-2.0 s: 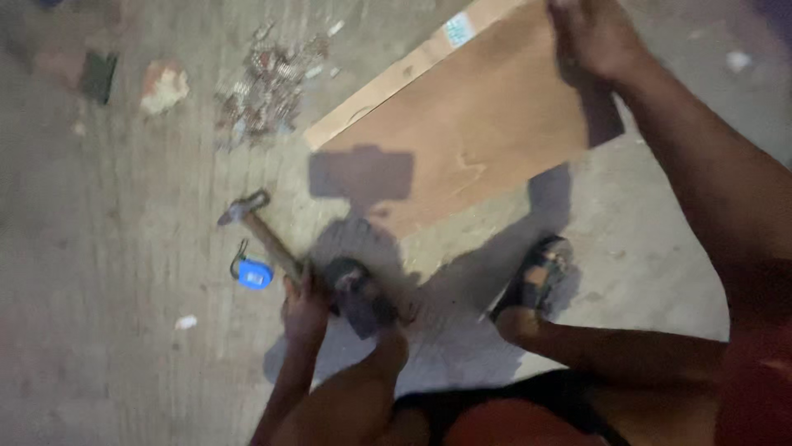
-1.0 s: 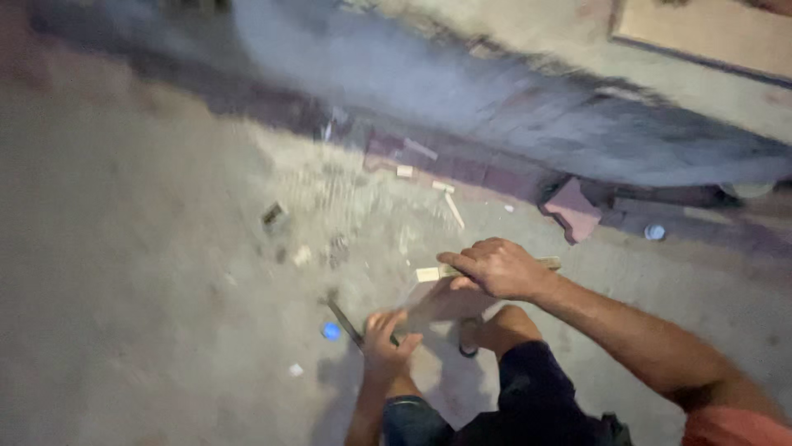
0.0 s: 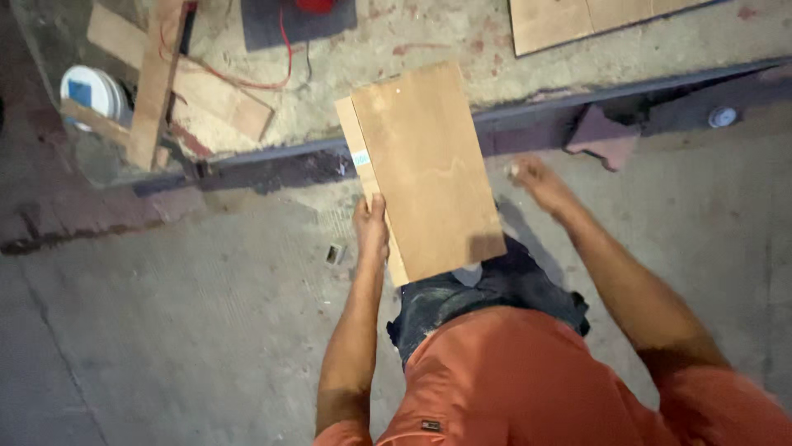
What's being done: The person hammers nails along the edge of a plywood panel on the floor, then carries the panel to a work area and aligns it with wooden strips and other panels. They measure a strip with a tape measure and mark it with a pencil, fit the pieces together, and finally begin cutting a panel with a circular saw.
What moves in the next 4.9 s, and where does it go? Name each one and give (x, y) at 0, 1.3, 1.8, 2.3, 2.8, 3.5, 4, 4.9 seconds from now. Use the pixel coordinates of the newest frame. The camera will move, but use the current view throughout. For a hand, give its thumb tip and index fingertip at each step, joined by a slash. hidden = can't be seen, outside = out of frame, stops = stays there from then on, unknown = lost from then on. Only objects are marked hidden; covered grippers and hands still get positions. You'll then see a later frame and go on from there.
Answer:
plywood panel with edge strip: (421, 171) (390, 70) (393, 97) (390, 65) (411, 97) (359, 141) (357, 130) (390, 108)
left hand: (379, 190)/(383, 188) (348, 114)/(356, 85) (271, 163)/(271, 152) (344, 124)/(349, 104) (349, 94)/(356, 97) (287, 72)/(328, 95) (308, 86)/(314, 74) (185, 77)/(188, 78)
right hand: (503, 165)/(504, 163) (431, 119)/(437, 117) (376, 226)/(381, 229) (431, 104)/(441, 105) (452, 154)/(473, 150) (345, 239)/(344, 241) (312, 208)/(313, 192) (326, 156)/(327, 137)

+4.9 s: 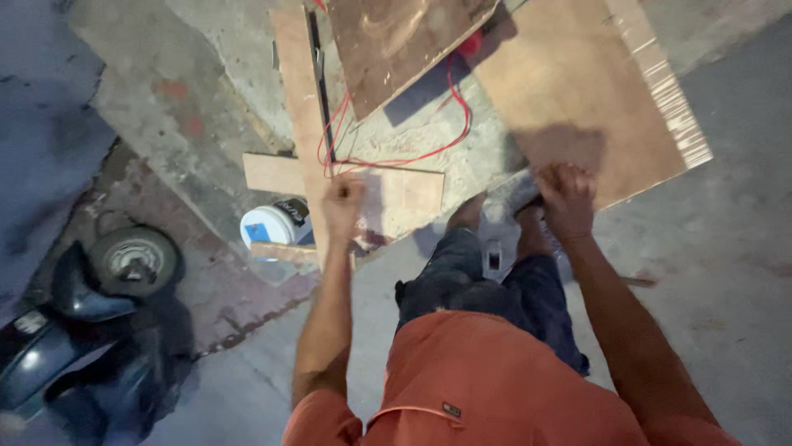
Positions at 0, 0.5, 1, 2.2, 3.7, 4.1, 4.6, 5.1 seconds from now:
plywood panel with edge strip: (588, 93) (595, 78) (597, 85) (583, 98) (580, 100) (587, 97) (590, 79) (576, 81)
dark brown board with red circular saw attached: (402, 35) outside outside outside hidden hidden hidden outside
long wooden strip with crosspiece: (307, 130) (307, 130) (307, 130) (307, 130) (314, 109) (298, 112) (608, 138) (625, 145)
left hand: (362, 175)/(363, 174) (398, 68)/(411, 60) (390, 64)/(389, 51) outside (357, 204)/(303, 177) (337, 214)/(291, 190) (502, 221)/(503, 168) (584, 196)/(608, 148)
right hand: (538, 187)/(532, 166) (516, 135)/(532, 88) (514, 151)/(532, 86) (533, 127)/(538, 88) (561, 257)/(575, 229) (556, 228)/(576, 206) (597, 205)/(607, 197) (604, 182)/(622, 170)

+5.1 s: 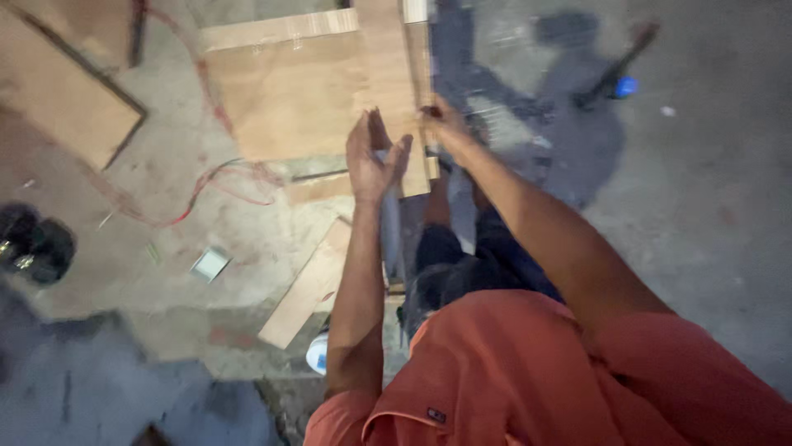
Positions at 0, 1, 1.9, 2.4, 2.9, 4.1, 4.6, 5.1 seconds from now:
plywood panel with edge strip: (316, 87) (312, 90) (305, 89) (298, 83) (298, 80) (306, 75) (319, 79) (309, 70)
long wooden strip with crosspiece: (390, 68) (393, 96) (390, 97) (388, 93) (387, 94) (387, 84) (408, 44) (404, 13)
left hand: (403, 134)/(363, 100) (335, 202)/(329, 174) (341, 173)/(354, 158) (372, 164)/(379, 140) (371, 176)/(382, 141) (371, 170)/(380, 144) (423, 152)/(387, 110) (429, 135)/(384, 95)
right hand: (408, 106)/(416, 78) (404, 132)/(426, 79) (412, 161)/(432, 112) (408, 168)/(423, 131) (411, 164)/(422, 133) (417, 161)/(422, 152) (419, 131)/(416, 111) (425, 97)/(419, 98)

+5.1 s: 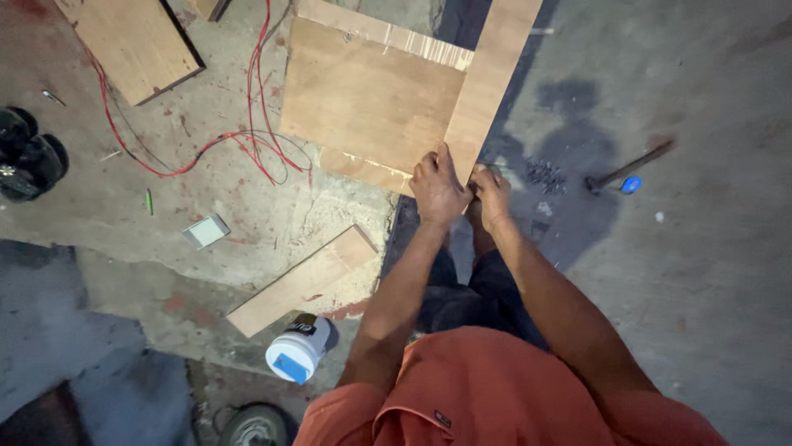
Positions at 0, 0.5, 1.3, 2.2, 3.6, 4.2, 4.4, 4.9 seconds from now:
plywood panel with edge strip: (377, 89) (384, 91) (390, 92) (369, 143) (395, 111) (393, 119) (391, 129) (387, 118)
long wooden strip with crosspiece: (489, 74) (523, 109) (215, 213) (206, 209) stops
left hand: (468, 185)/(441, 136) (415, 305)/(381, 250) (294, 286)/(247, 287) (360, 200)/(343, 188) (360, 149)/(327, 118) (355, 153)/(324, 118) (338, 180)/(312, 161) (374, 273)/(369, 266)
right hand: (478, 152)/(470, 149) (466, 80)/(449, 77) (478, 79)/(486, 52) (437, 164)/(439, 152) (425, 125)/(435, 110) (418, 128)/(429, 115) (425, 138)/(434, 118) (471, 242)/(473, 225)

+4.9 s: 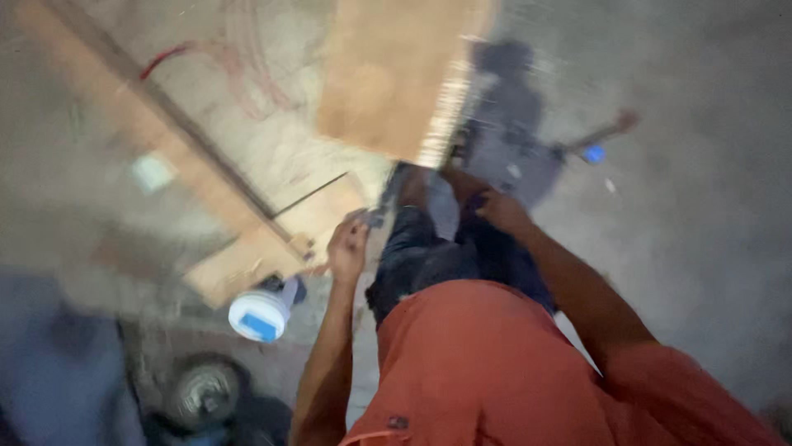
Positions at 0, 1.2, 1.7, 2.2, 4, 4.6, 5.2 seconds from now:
blue and white tape measure: (594, 154) (594, 154) hidden hidden (494, 239) (438, 205) (442, 203)
green pencil: (74, 118) (74, 118) (74, 118) (74, 118) (74, 118) (356, 184) (420, 186)
left hand: (364, 226)/(358, 218) (470, 236)/(466, 216) (467, 236)/(474, 204) (455, 242)/(462, 210) (84, 90)/(90, 101) (360, 200)/(366, 195) (428, 206)/(423, 195)
right hand: (468, 200)/(470, 182) (569, 224)/(576, 219) unknown

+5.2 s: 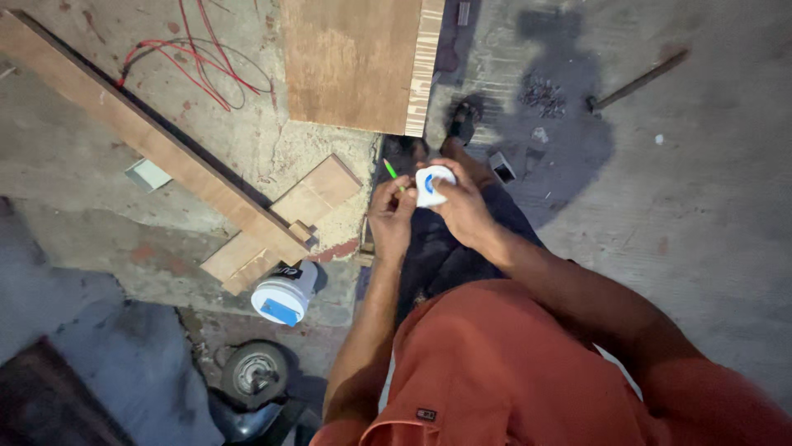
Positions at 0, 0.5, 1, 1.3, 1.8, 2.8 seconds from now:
blue and white tape measure: (433, 186) (417, 194) (419, 162) (443, 139) (439, 139) (423, 133)
green pencil: (392, 172) (381, 173) (347, 149) (325, 127) (258, 94) (345, 108)
left hand: (412, 192)/(407, 180) (400, 200)/(395, 193) (358, 176)/(351, 168) (336, 158)/(319, 145) (284, 110)/(272, 105) (342, 115)/(341, 97)
right hand: (439, 182)/(434, 166) (420, 182)/(420, 175) (405, 170)/(412, 156) (433, 142)/(453, 136) (440, 138)/(435, 133) (422, 131)/(429, 128)

